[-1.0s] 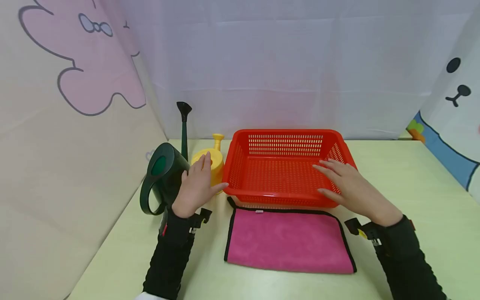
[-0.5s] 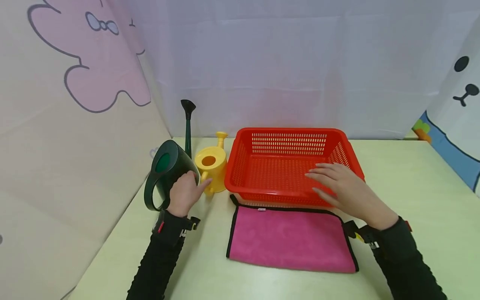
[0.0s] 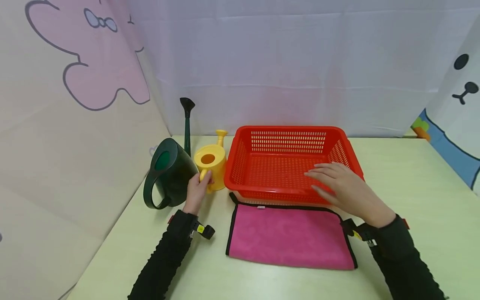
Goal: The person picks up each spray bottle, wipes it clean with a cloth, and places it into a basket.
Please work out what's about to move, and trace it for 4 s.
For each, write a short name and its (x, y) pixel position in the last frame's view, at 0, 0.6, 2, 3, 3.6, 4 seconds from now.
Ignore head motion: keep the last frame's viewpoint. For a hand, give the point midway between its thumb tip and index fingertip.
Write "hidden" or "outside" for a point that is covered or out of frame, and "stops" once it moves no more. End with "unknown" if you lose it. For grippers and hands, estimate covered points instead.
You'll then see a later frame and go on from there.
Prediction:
yellow watering can: (212, 166) (211, 158) (251, 154) (261, 161) (261, 162) (266, 165)
pink cloth with black trim: (289, 237) (289, 237) (289, 237) (291, 241) (301, 245) (288, 209)
left hand: (210, 174) (205, 163) (221, 151) (233, 156) (233, 156) (239, 157)
right hand: (310, 184) (310, 184) (290, 215) (276, 239) (298, 238) (292, 196)

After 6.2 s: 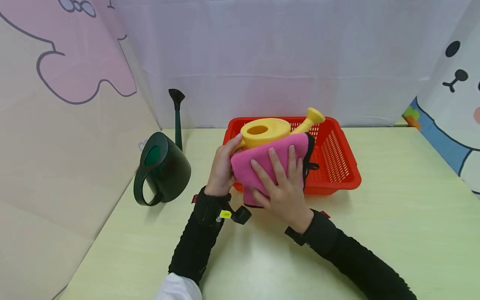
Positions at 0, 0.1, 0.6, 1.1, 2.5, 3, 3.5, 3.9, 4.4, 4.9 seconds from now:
yellow watering can: (267, 138) (266, 138) (258, 147) (267, 143) (263, 139) (261, 149) (256, 146) (265, 138) (260, 149) (264, 137)
pink cloth with black trim: (270, 164) (273, 160) (276, 164) (269, 167) (267, 163) (285, 161) (277, 161) (275, 160) (283, 163) (272, 163)
left hand: (244, 143) (236, 147) (234, 151) (246, 151) (244, 149) (235, 158) (237, 158) (247, 150) (235, 157) (238, 158)
right hand: (252, 176) (258, 171) (272, 163) (248, 181) (252, 179) (286, 150) (275, 161) (249, 182) (285, 149) (264, 169)

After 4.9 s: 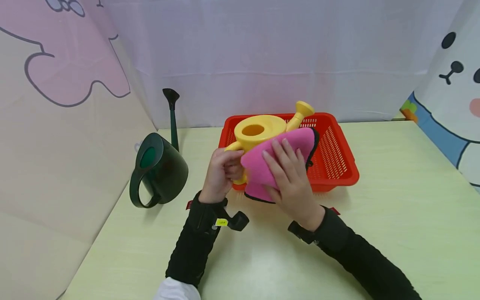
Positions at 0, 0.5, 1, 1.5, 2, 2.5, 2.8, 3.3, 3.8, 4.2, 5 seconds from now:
yellow watering can: (261, 136) (265, 136) (263, 150) (264, 139) (261, 136) (256, 145) (256, 139) (254, 138) (251, 141) (250, 139) (242, 135)
pink cloth with black trim: (270, 163) (269, 163) (285, 162) (273, 162) (272, 167) (279, 165) (273, 166) (265, 167) (275, 167) (270, 167) (264, 163)
left hand: (235, 158) (236, 160) (235, 162) (234, 161) (233, 160) (227, 161) (226, 160) (224, 159) (219, 160) (219, 158) (211, 154)
right hand: (262, 169) (264, 166) (290, 143) (253, 176) (266, 166) (282, 149) (265, 168) (254, 176) (275, 153) (264, 168) (262, 164)

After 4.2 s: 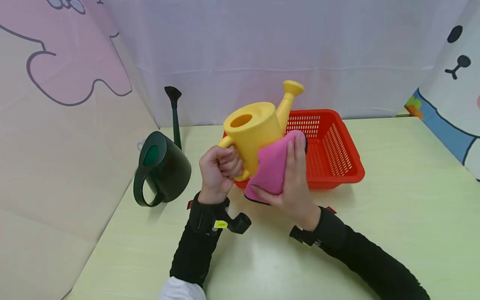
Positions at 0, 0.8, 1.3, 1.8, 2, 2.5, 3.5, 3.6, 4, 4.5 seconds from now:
yellow watering can: (255, 137) (247, 133) stops
left hand: (224, 156) (216, 153) (215, 151) (219, 152) (218, 152) stops
right hand: (270, 167) (267, 163) (275, 156) (254, 181) (253, 182) (277, 155) (254, 178) (258, 173) (279, 152) (260, 174)

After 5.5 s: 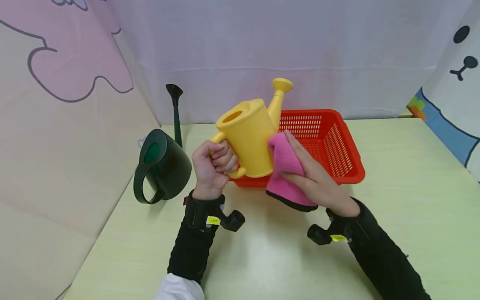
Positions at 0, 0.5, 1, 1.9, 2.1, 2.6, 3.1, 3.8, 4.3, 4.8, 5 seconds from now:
yellow watering can: (250, 137) (249, 132) (251, 133) (257, 134) (258, 133) (258, 135) (260, 143) (268, 135) (267, 135) (261, 141) (265, 137)
pink cloth with black trim: (286, 169) (270, 161) (269, 161) (271, 160) (273, 163) (275, 161) (287, 162) (275, 164) (276, 165) (284, 163) (280, 162)
left hand: (217, 151) (217, 151) (220, 152) (227, 154) (228, 154) (230, 155) (234, 158) (246, 156) (242, 160) stops
right hand: (282, 153) (259, 174) (259, 177) (260, 178) (250, 186) (268, 168) (286, 152) (257, 180) (275, 161) (290, 146) (283, 154)

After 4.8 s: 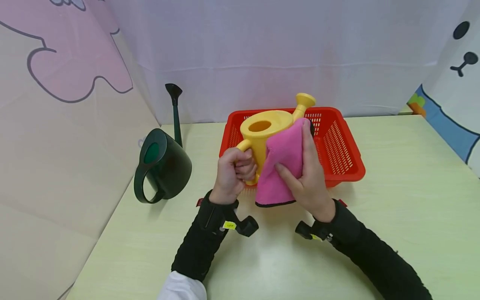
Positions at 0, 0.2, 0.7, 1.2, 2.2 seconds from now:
right hand: (290, 145) (283, 153) (269, 164) (292, 143) (274, 162)

